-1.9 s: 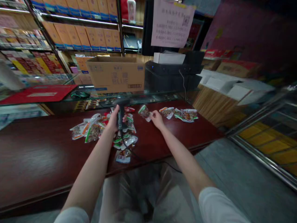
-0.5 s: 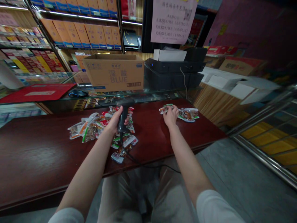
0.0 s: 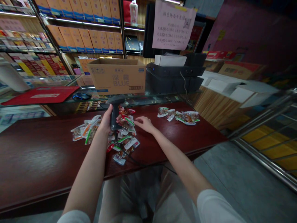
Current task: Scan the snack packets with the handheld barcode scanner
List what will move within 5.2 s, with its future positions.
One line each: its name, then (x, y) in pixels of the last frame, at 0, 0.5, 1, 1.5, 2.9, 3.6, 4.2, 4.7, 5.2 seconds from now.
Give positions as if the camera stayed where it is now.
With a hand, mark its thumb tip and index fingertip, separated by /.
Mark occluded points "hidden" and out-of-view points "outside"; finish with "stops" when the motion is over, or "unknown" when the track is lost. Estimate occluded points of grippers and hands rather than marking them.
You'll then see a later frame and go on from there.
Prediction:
black handheld barcode scanner: (114, 113) (114, 112) (131, 120) (138, 123) (111, 116) (126, 121) (128, 124) (110, 117) (115, 122)
clear green-edged snack packet: (129, 123) (139, 120) (162, 113) (159, 115) (160, 113) hidden hidden hidden hidden
red-edged snack packet: hidden hidden hidden hidden (125, 114) (154, 111) (151, 112) (157, 114) (156, 114)
left hand: (112, 103)/(123, 108) (112, 102)/(122, 108) (132, 111)/(139, 118) (140, 115)/(145, 122) (112, 105)/(115, 114) (130, 113)/(135, 121) (136, 116)/(135, 124) (113, 108)/(118, 113) (123, 112)/(122, 116)
right hand: (135, 122)/(136, 121) (141, 116)/(144, 115) (166, 111)/(168, 110) (163, 113)/(165, 113) (134, 112)/(135, 113) (162, 105)/(165, 107) (157, 108)/(159, 109) (162, 112)/(161, 110) (146, 117)/(144, 114)

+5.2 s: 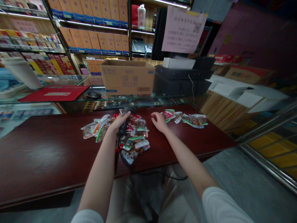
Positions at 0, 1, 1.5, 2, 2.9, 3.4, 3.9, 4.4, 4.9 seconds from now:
black handheld barcode scanner: (124, 122) (137, 121) (142, 124) (136, 120) (124, 117) (125, 117) (141, 122) (139, 123) (128, 119)
clear white-and-green snack packet: (140, 125) (161, 113) (163, 114) (171, 111) (173, 115) (173, 115) hidden hidden hidden
clear red-and-white snack packet: hidden (148, 133) (148, 133) (148, 133) (148, 133) (152, 119) (156, 116) (161, 112) (165, 115)
left hand: (132, 112)/(130, 116) (143, 113)/(144, 120) (149, 116)/(149, 122) (141, 110)/(144, 118) (126, 104)/(132, 111) (127, 104)/(133, 112) (147, 114)/(146, 121) (145, 113)/(146, 121) (132, 108)/(133, 115)
right hand: (153, 118)/(151, 115) (161, 109)/(162, 111) (165, 107)/(159, 108) (168, 112)/(171, 105) (152, 123)/(152, 120) (155, 121)/(157, 119) unknown

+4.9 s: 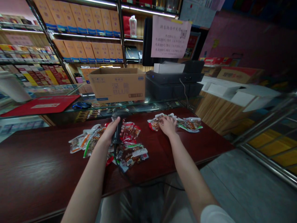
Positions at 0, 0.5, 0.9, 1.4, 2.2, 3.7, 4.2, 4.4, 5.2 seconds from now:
black handheld barcode scanner: (118, 128) (117, 128) (118, 129) (124, 131) (127, 132) (118, 127) (118, 127) (119, 128) (126, 129)
red snack packet: (133, 131) (133, 131) (134, 132) (147, 124) (149, 126) (168, 127) stops
red snack packet: hidden hidden (126, 132) (126, 132) (126, 132) (126, 132) (143, 123) (146, 122) (144, 125)
left hand: (122, 117)/(124, 123) (120, 116)/(123, 121) (122, 116)/(125, 122) (129, 119)/(130, 126) (133, 120)/(137, 129) (120, 116)/(125, 120) (120, 117)/(125, 119) (123, 117)/(127, 120) (130, 119)/(134, 128)
right hand: (161, 121)/(161, 119) (142, 129)/(142, 121) (138, 134)/(139, 128) (150, 119)/(153, 118) (151, 120)/(153, 118) (138, 135)/(133, 131) (147, 122)/(147, 114) (150, 118)/(151, 112) (146, 121)/(145, 115)

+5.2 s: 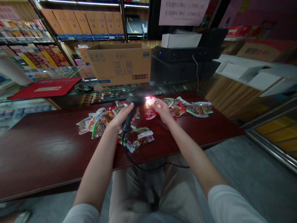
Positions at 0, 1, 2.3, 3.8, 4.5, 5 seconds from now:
black handheld barcode scanner: (131, 112) (119, 108) (125, 110) (126, 112) (124, 110) (127, 112)
red snack packet: (150, 108) (171, 105) (169, 110) hidden hidden hidden
green-edged snack packet with white label: (143, 133) (143, 133) (146, 128) hidden (170, 105) (181, 100)
left hand: (135, 102)/(139, 111) (118, 96)/(126, 98) (122, 100)/(127, 102) (129, 103)/(135, 107) (123, 102)/(131, 105) (130, 104)/(135, 107)
right hand: (151, 105)/(151, 98) (164, 104)/(165, 100) (145, 124)/(148, 126) unknown

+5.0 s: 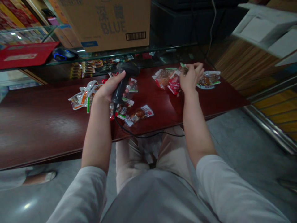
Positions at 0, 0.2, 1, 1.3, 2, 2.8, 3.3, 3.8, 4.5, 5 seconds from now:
black handheld barcode scanner: (122, 84) (123, 84) (129, 89) (136, 94) (137, 108) (136, 112) (139, 110) (137, 90) (114, 93) (113, 95)
clear packet of brown meat: (140, 115) (140, 115) (161, 98) (162, 95) (160, 104) (163, 97) (165, 93) (182, 77) (178, 77) (178, 77)
left hand: (124, 72)/(131, 78) (125, 73)/(133, 79) (136, 77)/(142, 84) (143, 85)/(144, 94) (141, 98)/(146, 105) (140, 105)/(144, 109) (145, 99)/(145, 106) (140, 76)/(144, 84) (108, 79)/(122, 85) (108, 81)/(122, 84)
right hand: (183, 73)/(184, 68) (159, 92)/(158, 83) (164, 94)/(165, 95) (168, 88)/(166, 93) (167, 102)/(162, 100) (162, 104)/(165, 96) (163, 100)/(167, 91) (178, 73)/(184, 68) (131, 102)/(132, 98) (133, 102)/(132, 96)

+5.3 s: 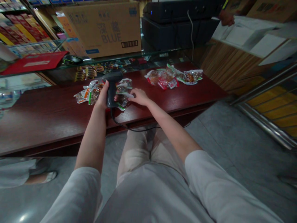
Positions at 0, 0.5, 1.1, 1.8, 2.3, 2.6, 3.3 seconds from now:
black handheld barcode scanner: (112, 89) (121, 93) (124, 98) (124, 97) (109, 88) (107, 86) (109, 87)
clear green-edged snack packet: (124, 101) (153, 85) (149, 89) (148, 89) (167, 69) (170, 71) (170, 75)
left hand: (106, 78)/(118, 82) (121, 84)/(128, 91) (127, 88)/(132, 97) (127, 88)/(132, 96) (102, 78)/(117, 81) (99, 78)/(115, 80) (101, 75)/(116, 81)
right hand: (127, 101)/(130, 97) (154, 88)/(157, 82) (152, 93)/(152, 85) (151, 94)/(150, 85) (169, 73)/(178, 62) (171, 75)/(174, 74) (151, 77)/(153, 73)

